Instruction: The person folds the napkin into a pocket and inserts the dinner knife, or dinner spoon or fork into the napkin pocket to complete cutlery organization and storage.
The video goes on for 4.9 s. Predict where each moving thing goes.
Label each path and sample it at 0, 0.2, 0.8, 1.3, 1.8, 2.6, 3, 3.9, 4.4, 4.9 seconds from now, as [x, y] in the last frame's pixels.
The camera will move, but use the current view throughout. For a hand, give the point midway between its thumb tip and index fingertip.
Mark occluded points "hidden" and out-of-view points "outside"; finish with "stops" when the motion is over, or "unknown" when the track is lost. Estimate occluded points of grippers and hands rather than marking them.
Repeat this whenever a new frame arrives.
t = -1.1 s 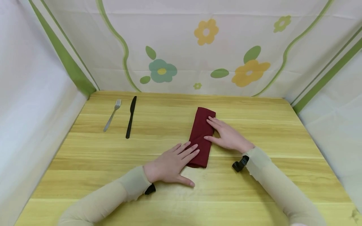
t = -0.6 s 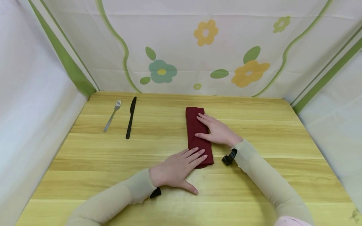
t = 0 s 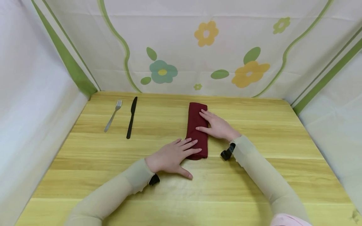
silver fork: [114, 116] [114, 116] [114, 116] [114, 116] [114, 116] [115, 115] [117, 115] [119, 102] [137, 108] [161, 111]
left hand: [197, 165] [197, 163] [179, 143] [144, 118] [118, 114] [112, 119] [113, 121] [118, 109] [137, 113] [159, 119]

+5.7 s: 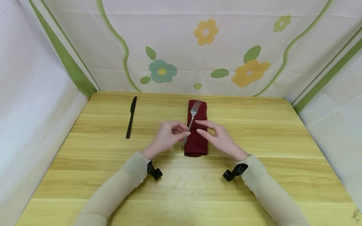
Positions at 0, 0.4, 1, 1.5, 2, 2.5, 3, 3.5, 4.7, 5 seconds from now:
silver fork: [191, 123] [199, 127] [207, 120] [213, 117] [205, 109] [195, 111] [191, 118] [192, 124] [193, 127] [193, 128]
left hand: [189, 133] [197, 137] [200, 141] [204, 153] [204, 153] [204, 154] [204, 155] stops
right hand: [197, 127] [200, 122] [210, 116] [216, 112] [207, 105] [195, 105] [192, 111] [192, 117] stops

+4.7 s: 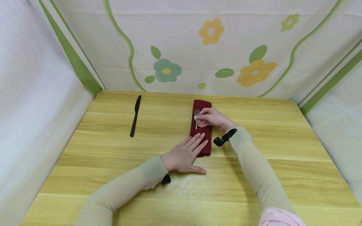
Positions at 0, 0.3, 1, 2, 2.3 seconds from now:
left hand: [207, 157] [207, 157] [207, 157] [148, 111] unknown
right hand: [198, 117] [198, 119] [198, 112] [201, 134] unknown

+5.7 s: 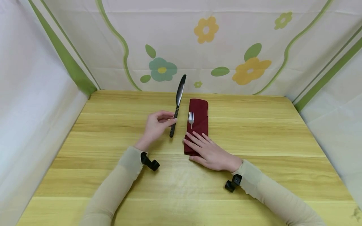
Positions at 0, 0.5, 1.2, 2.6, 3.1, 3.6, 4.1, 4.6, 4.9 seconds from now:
black dinner knife: [178, 106] [190, 110] [206, 114] [215, 94] [205, 95] [203, 101] [201, 112] [201, 120] [202, 119]
left hand: [175, 117] [189, 123] [202, 128] [204, 143] stops
right hand: [187, 150] [203, 122] [210, 106] [219, 86] [207, 86] [205, 90] [203, 101] [202, 108] [203, 105]

